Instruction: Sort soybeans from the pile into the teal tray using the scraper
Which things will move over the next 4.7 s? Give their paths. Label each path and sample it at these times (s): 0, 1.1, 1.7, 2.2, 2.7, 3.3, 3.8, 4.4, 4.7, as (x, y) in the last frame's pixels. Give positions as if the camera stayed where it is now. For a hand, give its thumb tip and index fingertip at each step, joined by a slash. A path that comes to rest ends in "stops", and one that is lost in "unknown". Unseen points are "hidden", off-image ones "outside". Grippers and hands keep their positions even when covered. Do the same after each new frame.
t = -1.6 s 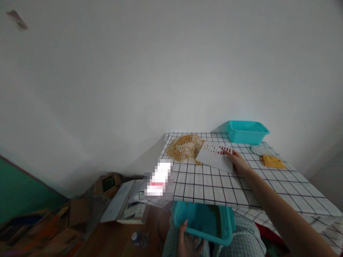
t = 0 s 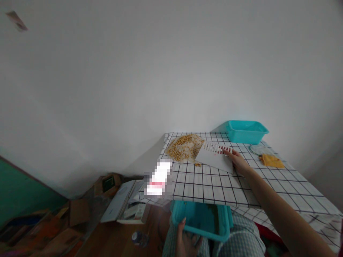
white slotted plastic scraper: (215, 156) (213, 159) (212, 158) (211, 158) (210, 159) (208, 163) (207, 173) (207, 158) (205, 163)
small teal tray: (202, 220) (202, 220) (195, 217) (196, 217) (198, 218) stops
left hand: (185, 219)/(187, 217) (185, 219)/(187, 217) (178, 219)/(179, 215) (179, 218)/(180, 215) (180, 219)/(182, 216) (181, 218)/(184, 215) stops
right hand: (224, 151)/(222, 149) (222, 153)/(219, 153) (222, 152)/(219, 152) (221, 153)/(217, 152) (220, 153)/(216, 152) (217, 156)/(214, 156) (214, 164)/(210, 166) (217, 155)/(214, 155) (214, 158)/(212, 158)

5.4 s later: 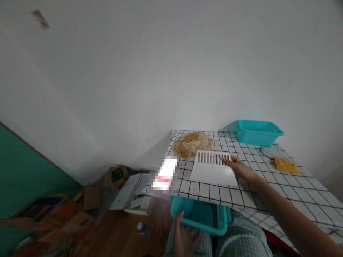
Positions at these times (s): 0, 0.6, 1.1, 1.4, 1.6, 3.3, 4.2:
white slotted plastic scraper: (214, 168) (218, 157) (216, 156) (220, 175) (217, 176) (226, 147) (218, 153)
right hand: (224, 160)/(220, 160) (230, 152)/(226, 151) (227, 150)/(223, 152) (235, 176)/(225, 173) (237, 177)/(224, 175) (239, 146)/(235, 145) (231, 145)/(228, 145)

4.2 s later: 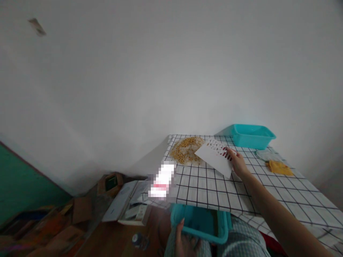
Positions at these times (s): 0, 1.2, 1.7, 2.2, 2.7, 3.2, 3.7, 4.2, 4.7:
white slotted plastic scraper: (215, 157) (178, 154) (182, 157) (190, 155) (190, 160) (191, 155) (191, 159) (195, 145) (187, 152)
right hand: (228, 149)/(225, 150) (182, 149)/(180, 147) (186, 150)/(184, 149) (198, 149)/(196, 148) (199, 152)/(197, 152) (202, 147)/(200, 147) (200, 152)/(199, 151) (205, 142)/(202, 140) (194, 150)/(188, 148)

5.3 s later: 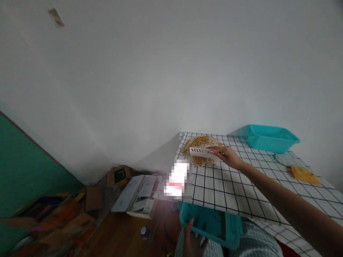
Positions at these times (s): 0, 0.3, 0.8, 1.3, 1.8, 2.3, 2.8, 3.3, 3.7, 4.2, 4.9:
white slotted plastic scraper: (206, 153) (209, 159) (213, 161) (217, 166) (211, 172) (207, 179) (206, 192) (209, 205) (207, 199) (209, 205) (213, 181)
small teal tray: (210, 225) (209, 224) (208, 227) (207, 228) (202, 228) (201, 227) stops
left hand: (190, 220)/(192, 217) (190, 219)/(193, 217) (187, 224)/(189, 220) (187, 223)/(189, 220) (183, 226)/(185, 222) (182, 226)/(185, 222) (183, 226)/(183, 222) (182, 225)/(184, 221) (181, 224)/(183, 221) (181, 226)/(182, 221) (180, 226)/(180, 222)
right hand: (213, 152)/(207, 148) (218, 157)/(211, 154) (222, 159)/(215, 156) (230, 167)/(221, 162) (220, 176)/(210, 169) (219, 185)/(208, 178) (223, 204)/(211, 197) (230, 221)/(216, 212) (225, 214)/(213, 205) (233, 221)/(220, 209) (232, 191)/(221, 181)

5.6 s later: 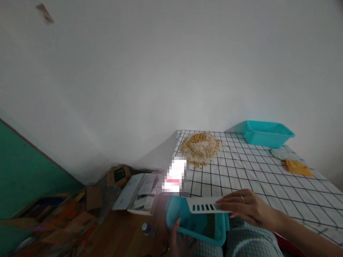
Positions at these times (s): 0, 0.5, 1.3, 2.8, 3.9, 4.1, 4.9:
white slotted plastic scraper: (209, 205) (223, 162) (220, 163) (221, 201) (214, 169) (213, 169) (211, 169)
small teal tray: (197, 220) (198, 218) (206, 221) stops
left hand: (180, 220)/(181, 216) (182, 219)/(183, 216) (188, 221)/(189, 218) (186, 221)/(187, 216) stops
right hand: (234, 217)/(219, 206) (235, 165)/(228, 159) (235, 168)/(225, 161) (246, 213)/(231, 202) (224, 170)/(216, 164) (225, 170)/(217, 164) (221, 170)/(214, 163)

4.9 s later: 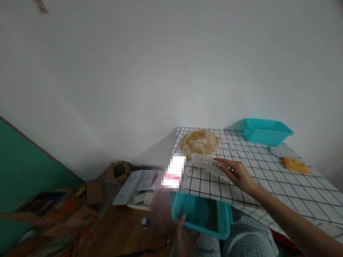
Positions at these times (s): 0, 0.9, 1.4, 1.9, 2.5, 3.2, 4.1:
white slotted plastic scraper: (210, 165) (207, 166) (207, 166) (207, 168) (205, 167) (203, 169) (202, 175)
small teal tray: (202, 215) (200, 214) (200, 214) (199, 214) (195, 214) stops
right hand: (220, 166)/(213, 160) (219, 167)/(211, 162) (219, 168)/(211, 162) (218, 169)/(210, 164) (217, 169)/(208, 163) (215, 170)/(206, 165) (217, 178)/(207, 173)

